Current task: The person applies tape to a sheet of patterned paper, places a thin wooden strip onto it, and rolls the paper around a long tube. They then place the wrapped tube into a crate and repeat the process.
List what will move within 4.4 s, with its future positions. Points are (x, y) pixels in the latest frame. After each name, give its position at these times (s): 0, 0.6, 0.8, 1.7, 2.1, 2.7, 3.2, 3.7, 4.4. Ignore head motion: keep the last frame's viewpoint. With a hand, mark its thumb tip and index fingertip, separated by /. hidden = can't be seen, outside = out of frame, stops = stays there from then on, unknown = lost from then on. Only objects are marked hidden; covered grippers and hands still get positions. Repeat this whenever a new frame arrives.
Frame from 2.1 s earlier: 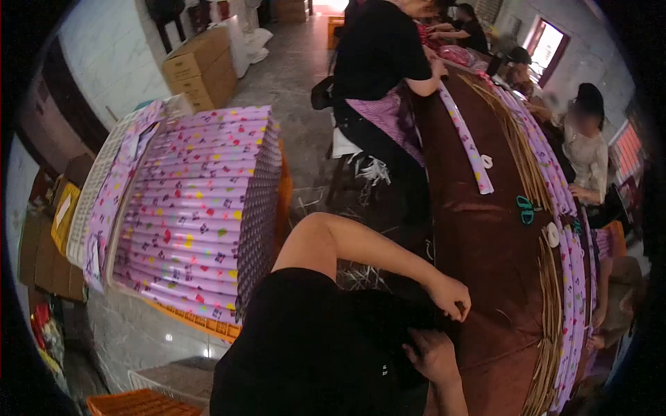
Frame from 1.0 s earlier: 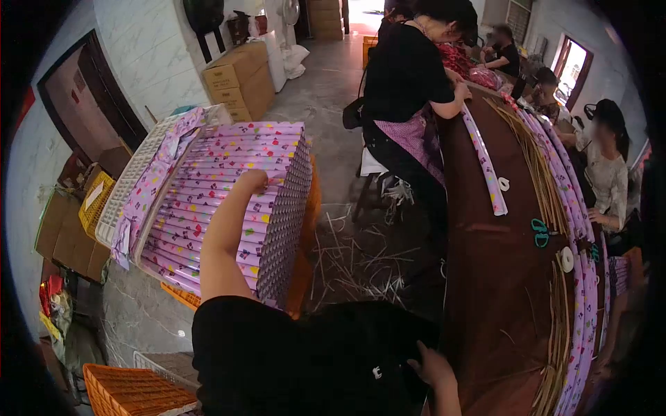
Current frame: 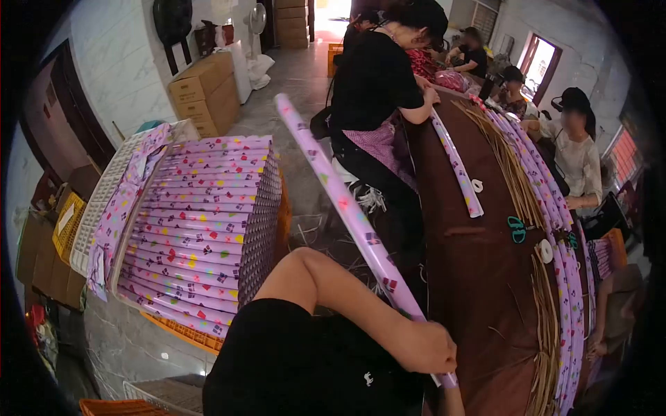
purple patterned paper roll: (359, 227) (526, 262) (554, 351) (476, 403) outside outside outside outside (482, 404)
small white tape roll: hidden hidden hidden outside outside outside outside (496, 326) hidden
left hand: (426, 366)/(445, 360) (389, 410)/(399, 409) (378, 371)/(391, 370) (478, 360)/(490, 366) (471, 360)/(485, 364) (465, 370)/(480, 366) (463, 374)/(478, 372) (460, 366)/(474, 364) (479, 328)/(493, 318)
right hand: (427, 345)/(434, 329) (491, 341)/(493, 334) (517, 359)/(523, 357) (464, 413)/(478, 414) outside outside outside (497, 320)/(488, 321) (491, 313)/(483, 315)

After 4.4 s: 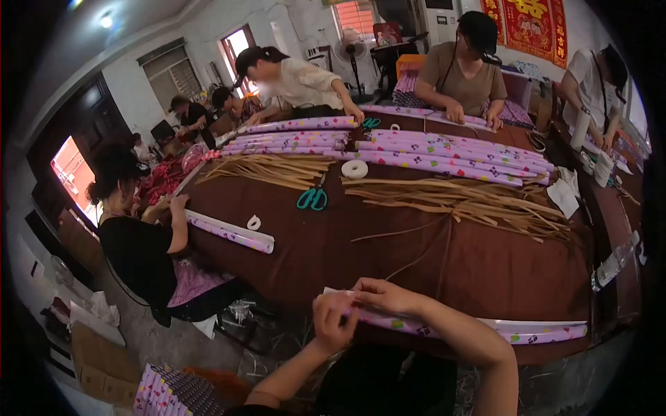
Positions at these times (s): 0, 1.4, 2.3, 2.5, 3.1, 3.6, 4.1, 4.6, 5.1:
purple patterned paper roll: (458, 329) (432, 328) (430, 327) (429, 328) (430, 325) (432, 325) (435, 324) (425, 327) (428, 323)
small white tape roll: hidden (368, 298) (372, 301) (372, 303) hidden hidden hidden hidden (490, 317)
left hand: (360, 314)/(354, 298) (328, 294)/(312, 281) (327, 290)/(312, 283) (326, 289)/(311, 281) (326, 287)/(313, 277) (326, 286)/(315, 276) (324, 287)/(316, 275) (360, 314)/(357, 300) (361, 314)/(361, 300)
right hand: (355, 291)/(355, 296) (352, 307)/(370, 305) (362, 310)/(361, 304) (365, 309)/(363, 304) (362, 308)/(373, 307) (362, 307)/(373, 306) (361, 307)/(377, 306) (366, 306)/(374, 300) (470, 321)/(482, 305)

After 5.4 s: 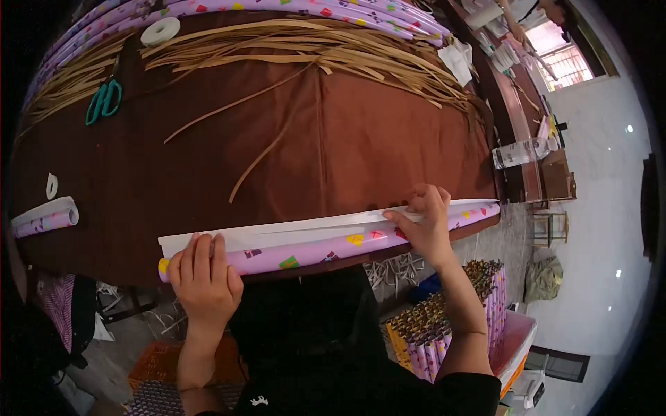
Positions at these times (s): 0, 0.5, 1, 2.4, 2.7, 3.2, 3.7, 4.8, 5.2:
purple patterned paper roll: (338, 243) (344, 241) (331, 245) (359, 240) (365, 237) (364, 238) (352, 243) (370, 234) (368, 235)
small white tape roll: (413, 213) (405, 208) (384, 213) (468, 207) (461, 202) (457, 203) (442, 206) (489, 202) (485, 199)
left hand: (228, 264)/(216, 239) (226, 263)/(215, 237) (201, 267)/(191, 243) (357, 249)/(342, 222) (354, 249)/(343, 221) (348, 250)/(336, 223) (402, 246)/(391, 221) (431, 229)/(426, 213) (432, 229)/(427, 213)
right hand: (387, 214)/(408, 193) (382, 208)/(400, 189) (363, 210)/(381, 191) (452, 208)/(467, 197) (446, 203)/(462, 190) (440, 204)/(455, 191) (426, 205)/(443, 194) (475, 201)/(488, 194) (473, 198)/(485, 192)

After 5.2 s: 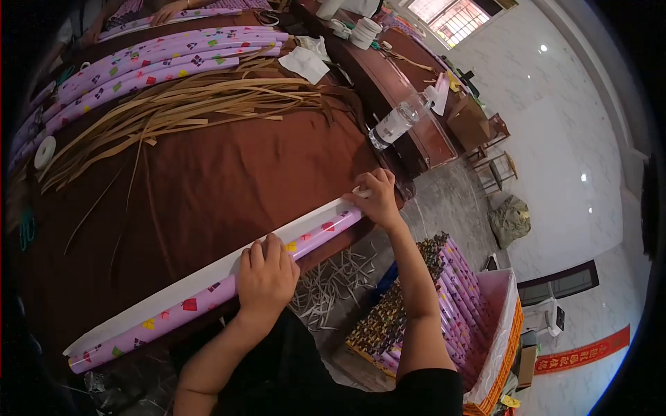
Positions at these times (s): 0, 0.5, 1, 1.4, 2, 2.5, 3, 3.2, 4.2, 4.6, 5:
purple patterned paper roll: (229, 283) (223, 282) (215, 271) (219, 270) (217, 272) (212, 275) (223, 270) (225, 269) (234, 263) (226, 262) (223, 267)
small white tape roll: (362, 191) (359, 193) (366, 195) (371, 196) hidden hidden hidden hidden (379, 171) (342, 156) (349, 157)
left hand: (288, 256)/(274, 242) (292, 253)/(281, 247) (346, 199)/(340, 188) (353, 202)/(343, 198) (354, 198)/(350, 196) (355, 196)/(352, 193) (354, 197)/(350, 195) (354, 197)/(350, 195) (352, 197)/(347, 195) stops
right hand: (348, 196)/(357, 184) (344, 199)/(354, 181) (352, 197)/(357, 186) (361, 201)/(367, 194) (363, 201)/(362, 196) (362, 202)/(367, 200) (363, 207)/(368, 204) (363, 205)/(368, 203) (370, 180)/(372, 172) (334, 160)/(341, 143) (338, 161)/(349, 147)

